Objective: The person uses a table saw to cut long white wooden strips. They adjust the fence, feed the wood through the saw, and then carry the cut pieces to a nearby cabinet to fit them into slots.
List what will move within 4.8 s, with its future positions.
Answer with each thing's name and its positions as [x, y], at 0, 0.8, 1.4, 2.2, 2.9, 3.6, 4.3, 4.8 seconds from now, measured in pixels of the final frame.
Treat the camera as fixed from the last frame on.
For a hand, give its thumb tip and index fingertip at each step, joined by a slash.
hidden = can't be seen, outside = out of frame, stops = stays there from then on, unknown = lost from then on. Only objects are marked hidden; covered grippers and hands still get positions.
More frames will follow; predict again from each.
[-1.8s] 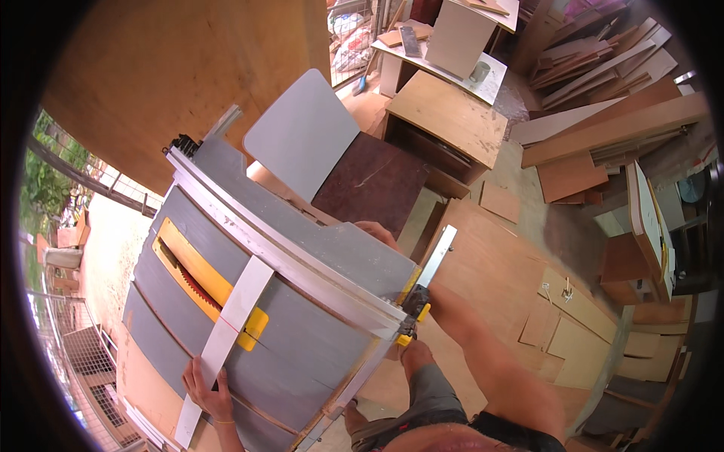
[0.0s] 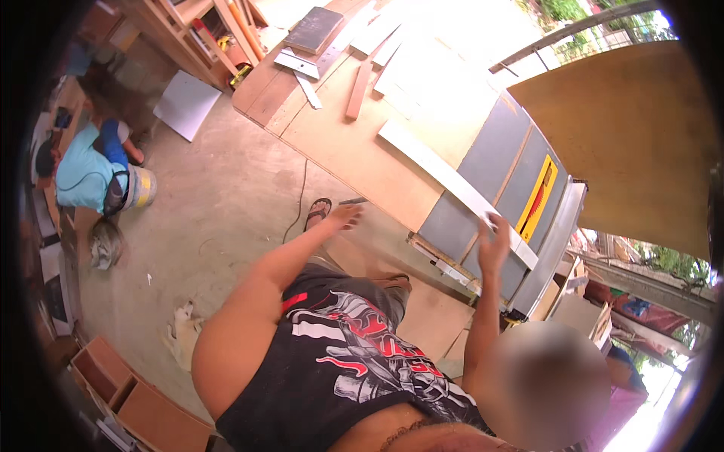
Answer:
long white wooden strip: [462, 188] [465, 193] [465, 193] [465, 193] [465, 193] [465, 193] [465, 193] [475, 198]
left hand: [361, 207]/[361, 211] [409, 217]/[416, 217] [413, 220]/[418, 221] [419, 241]/[420, 242] [351, 255]/[351, 250] [290, 114]/[292, 119] [387, 200]/[388, 193] [481, 217]/[492, 205]
right hand: [486, 224]/[492, 218] [420, 275]/[422, 271] [422, 285]/[423, 281] [416, 296]/[418, 294] [413, 293]/[415, 290] [379, 265]/[382, 262] [344, 313]/[347, 310] [475, 308]/[477, 306]

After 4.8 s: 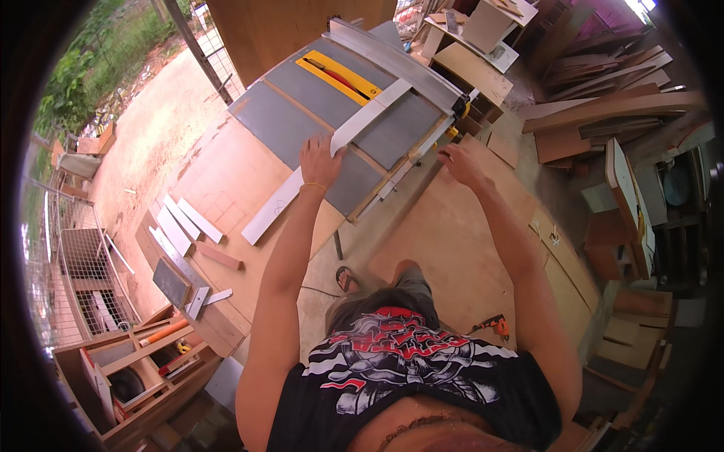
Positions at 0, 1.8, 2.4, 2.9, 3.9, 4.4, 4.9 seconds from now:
long white wooden strip: [325, 149] [319, 146] [311, 139] [309, 136] [305, 133] stops
left hand: [341, 148]/[330, 136] [347, 130]/[325, 125] [338, 125]/[317, 119] [334, 125]/[314, 118] [330, 122]/[311, 117] stops
right hand: [439, 157]/[439, 153] [388, 92]/[375, 85] [380, 89]/[367, 81] [378, 88]/[365, 79] [374, 86]/[360, 78] stops

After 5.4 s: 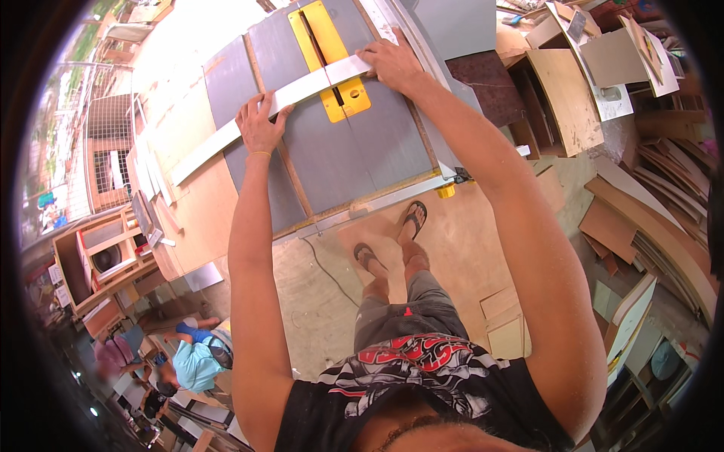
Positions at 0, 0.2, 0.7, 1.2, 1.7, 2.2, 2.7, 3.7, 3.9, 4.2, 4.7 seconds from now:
long white wooden strip: [274, 103] [274, 102] [272, 101] [272, 98] [272, 95] [272, 93] [270, 91] [271, 89] [249, 101] [247, 105] [245, 150]
left hand: [290, 108]/[272, 93] [289, 107]/[272, 93] [288, 105]/[270, 91] [287, 103]/[269, 89] [286, 102]/[268, 88] [286, 100]/[268, 85] [286, 98]/[268, 84] [284, 96]/[266, 82] [282, 94]/[264, 81] [280, 101]/[263, 87] [279, 150]/[263, 131]
right hand: [374, 70]/[360, 52] [373, 68]/[360, 51] [372, 65]/[359, 49] [371, 63]/[356, 47] [370, 60]/[357, 45] [369, 57]/[356, 43] [369, 54]/[355, 42] [367, 54]/[353, 41] [367, 54]/[353, 40] [366, 54]/[352, 39] [365, 49]/[351, 33]

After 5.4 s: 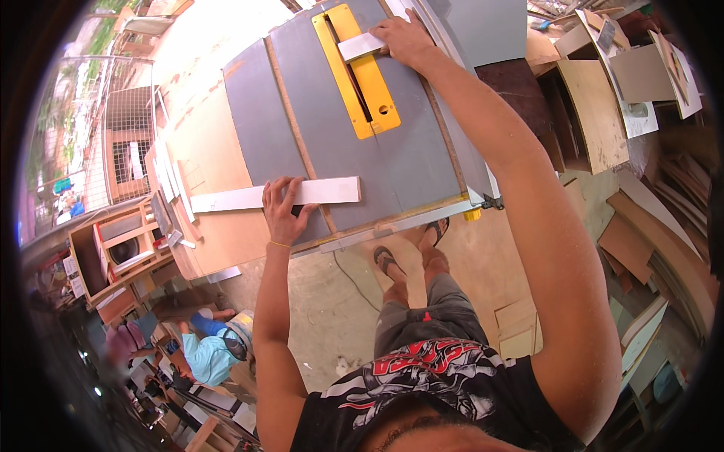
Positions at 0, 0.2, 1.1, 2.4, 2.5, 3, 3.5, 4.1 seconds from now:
short white wooden piece with brown underside: [363, 44] [362, 42] [357, 30] outside outside [457, 180] [444, 285] [390, 281]
left hand: [314, 203]/[300, 178] [316, 203]/[300, 179] [315, 205]/[301, 181] [320, 204]/[304, 179] [319, 203]/[303, 179] [385, 273]/[388, 273] [318, 205]/[328, 207] [355, 249]/[363, 254]
right hand: [386, 47]/[373, 30] [385, 44]/[372, 28] [375, 33]/[372, 25] outside outside [484, 183]/[444, 183] [459, 287]/[445, 285] [389, 292]/[391, 280]

